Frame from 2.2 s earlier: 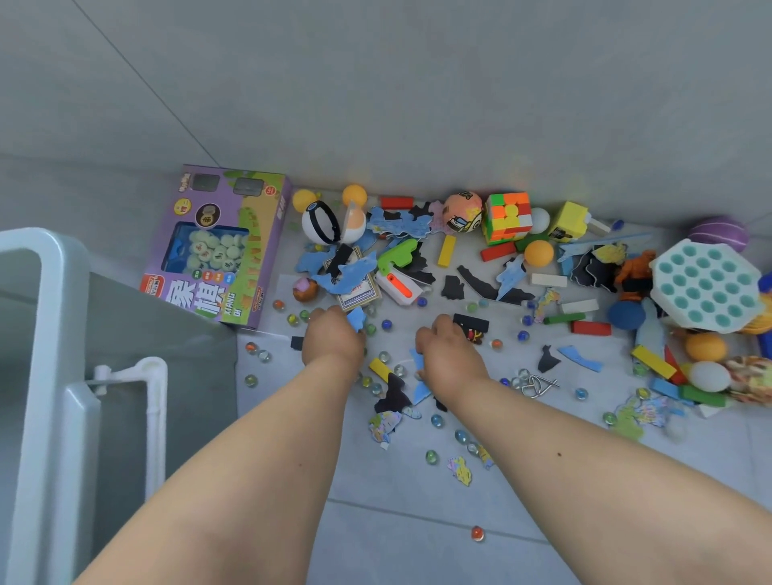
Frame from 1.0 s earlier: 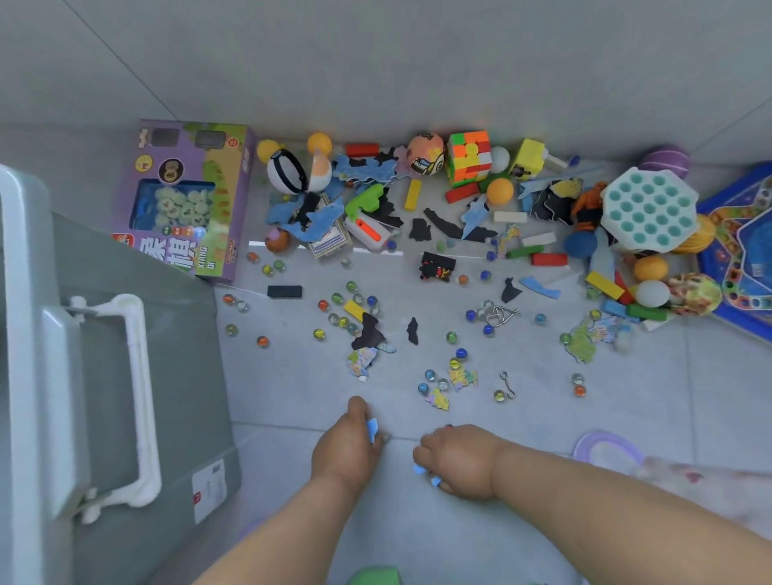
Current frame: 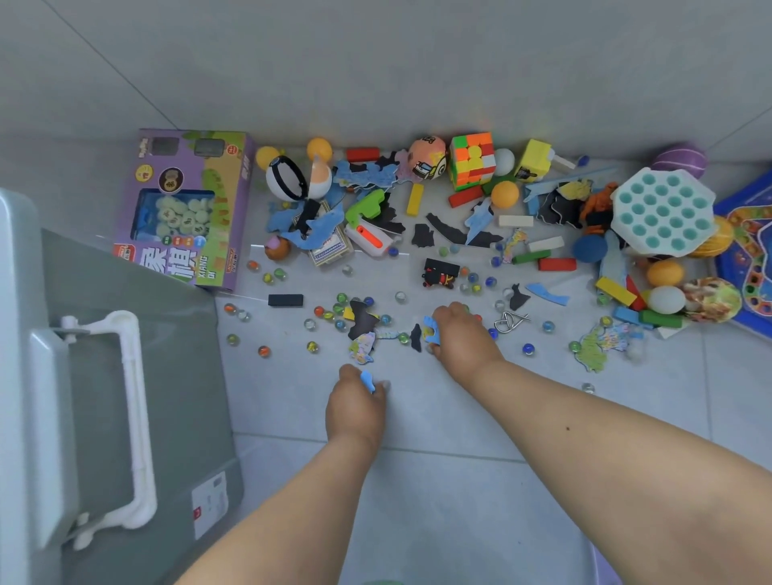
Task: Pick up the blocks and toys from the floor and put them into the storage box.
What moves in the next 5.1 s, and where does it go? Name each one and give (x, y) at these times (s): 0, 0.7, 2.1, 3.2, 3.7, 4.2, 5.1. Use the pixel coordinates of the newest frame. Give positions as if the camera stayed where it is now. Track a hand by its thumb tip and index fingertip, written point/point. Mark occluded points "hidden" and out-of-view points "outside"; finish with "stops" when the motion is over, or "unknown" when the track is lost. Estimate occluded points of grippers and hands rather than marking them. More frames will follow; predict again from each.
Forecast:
bunch of blue and black puzzle pieces: (368, 381) (359, 325) (390, 356) (378, 324) (380, 305) (388, 298) (398, 312)
blue fish puzzle piece: (431, 330) (518, 344) (467, 340) hidden hidden hidden hidden
long black puzzle piece: (454, 233) (454, 233) (454, 233) (454, 233) (447, 232) (402, 230) (408, 313)
left hand: (380, 378)/(361, 381) (367, 323)/(356, 329) (395, 333)/(395, 334) (382, 289)/(394, 290) (379, 270)/(394, 272) (381, 261)/(387, 267) (404, 281)/(404, 280)
right hand: (436, 338)/(437, 318) (509, 348)/(503, 350) (467, 348)/(475, 337) (414, 294)/(420, 274) (482, 237)/(491, 220) (425, 240)/(429, 240) (566, 307)/(562, 296)

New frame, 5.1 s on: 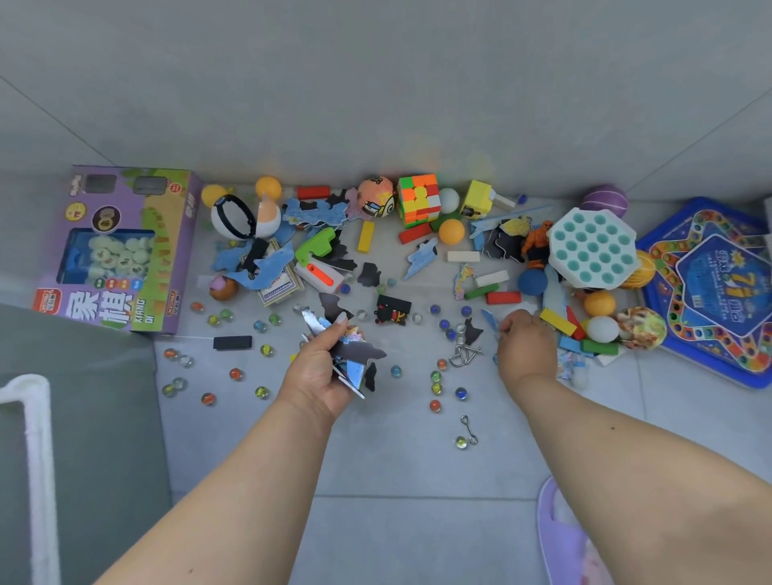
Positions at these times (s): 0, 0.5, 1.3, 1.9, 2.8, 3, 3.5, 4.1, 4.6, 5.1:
bunch of blue and black puzzle pieces: (347, 353) (356, 369) (367, 382) (360, 403) outside outside hidden hidden hidden hidden
long black puzzle piece: (359, 352) (370, 370) (374, 405) (366, 426) hidden hidden hidden hidden hidden hidden
curved blue puzzle piece: (491, 321) (471, 320) hidden hidden hidden hidden hidden hidden hidden hidden
left hand: (353, 321)/(353, 320) (361, 339)/(364, 340) (381, 363)/(379, 357) (373, 381)/(373, 374) outside outside outside (372, 486)/(373, 471) (368, 414)/(387, 421) (321, 380)/(332, 400)
right hand: (514, 338)/(510, 327) (474, 330)/(485, 322) (449, 393)/(491, 383) (422, 447)/(490, 421) (139, 299)/(148, 323) outside (138, 373)/(130, 410) (429, 467)/(447, 436) (383, 427)/(378, 418) (388, 388)/(374, 371)

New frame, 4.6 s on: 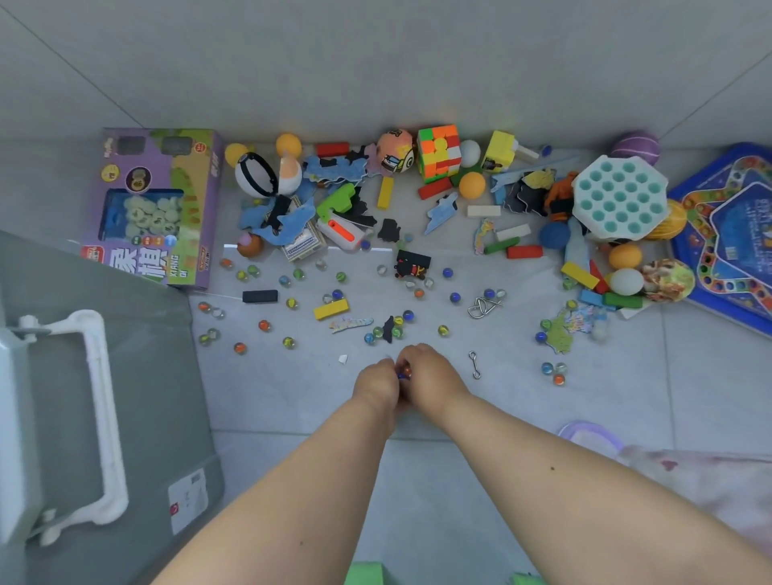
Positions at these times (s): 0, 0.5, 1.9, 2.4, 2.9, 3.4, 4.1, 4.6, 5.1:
handful of glass marbles: (402, 375) hidden (367, 349) (375, 330) (381, 329) (370, 335) (352, 340) (346, 355) (370, 350)
left hand: (389, 364)/(408, 370) (344, 331)/(355, 349) (340, 304)/(386, 314) (378, 298)/(384, 315) (377, 303)/(392, 306) (368, 307)/(378, 312) (346, 305)/(362, 310) (342, 324)/(353, 331) (368, 319)/(380, 327)
right hand: (403, 376)/(399, 368) (409, 336)/(395, 321) (373, 344)/(356, 331) (442, 297)/(449, 268) (398, 301)/(394, 287) (404, 302)/(400, 268) (384, 307)/(375, 296) (427, 348)/(421, 332) (454, 330)/(443, 322)

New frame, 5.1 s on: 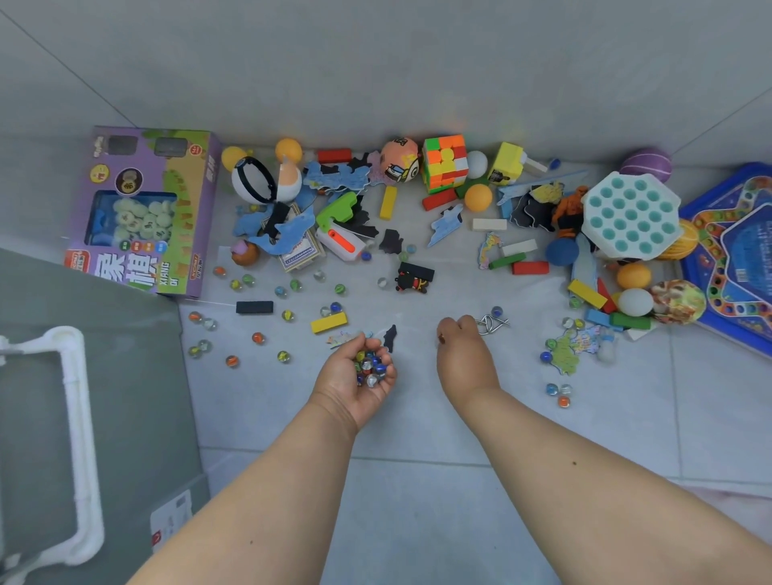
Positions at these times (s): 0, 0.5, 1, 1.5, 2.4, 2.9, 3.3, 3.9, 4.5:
handful of glass marbles: (369, 368) (386, 351) (373, 355) (353, 355) (413, 342) (375, 386) (367, 393) (382, 390) (325, 364)
left hand: (367, 335)/(380, 344) (385, 317)/(396, 328) (370, 320)/(389, 326) (350, 319)/(365, 327) (414, 304)/(426, 314) (376, 352)/(387, 361) (367, 357)/(378, 367) (382, 356)/(396, 362) (335, 332)/(337, 339)
right hand: (457, 347)/(445, 338) (442, 312)/(444, 296) (406, 331)/(405, 325) (386, 281)/(370, 271) (582, 329)/(611, 330) (524, 433)/(537, 453) (537, 379)/(564, 373) (441, 370)/(428, 356) (457, 381)/(451, 372)

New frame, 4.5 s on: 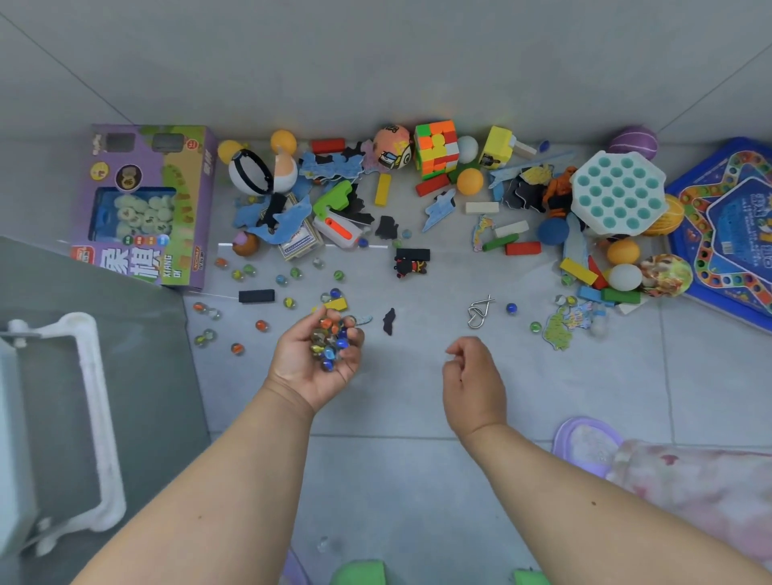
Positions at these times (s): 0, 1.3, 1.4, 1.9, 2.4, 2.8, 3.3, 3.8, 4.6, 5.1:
handful of glass marbles: (328, 343) (279, 433) (270, 443) (256, 435) (280, 409) (347, 380) (424, 345) (423, 343) (412, 340) (397, 322)
left hand: (336, 311)/(338, 319) (280, 389)/(286, 410) (269, 398)/(275, 419) (254, 398)/(263, 410) (277, 374)/(285, 385) (349, 327)/(376, 333) (427, 308)/(433, 326) (423, 307)/(435, 322) (409, 305)/(422, 318) (393, 286)/(408, 297)
right hand: (455, 359)/(449, 350) (377, 500)/(364, 462) (373, 491)/(359, 455) (345, 402)/(329, 394) (375, 359)/(367, 352) (336, 372)/(347, 367) (518, 335)/(554, 324) (494, 359)/(523, 340) (504, 313)/(499, 302) (395, 348)/(396, 330)

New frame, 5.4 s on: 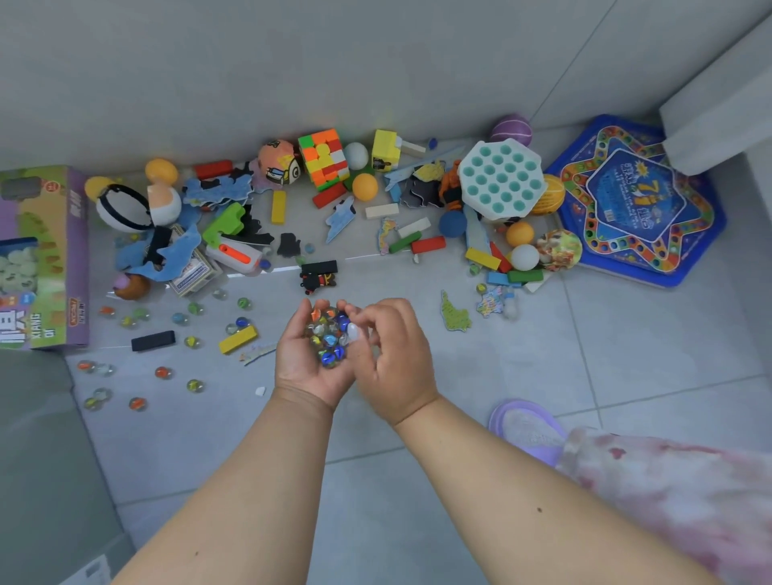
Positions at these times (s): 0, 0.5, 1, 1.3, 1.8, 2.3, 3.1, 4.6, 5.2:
handful of glass marbles: (330, 335) (356, 338) (330, 346) (323, 347) (310, 353) (274, 379) (183, 402) outside outside
left hand: (316, 294)/(328, 304) (348, 295)/(359, 306) (324, 303)/(334, 313) (315, 305)/(326, 316) (307, 314)/(312, 322) (267, 338)/(276, 347) (168, 366)/(189, 374) outside outside
right hand: (358, 325)/(358, 317) (481, 277)/(482, 255) (448, 258)/(436, 251) (430, 254)/(436, 258) (393, 302)/(389, 299) (347, 299)/(349, 302) (227, 312)/(222, 290) outside outside

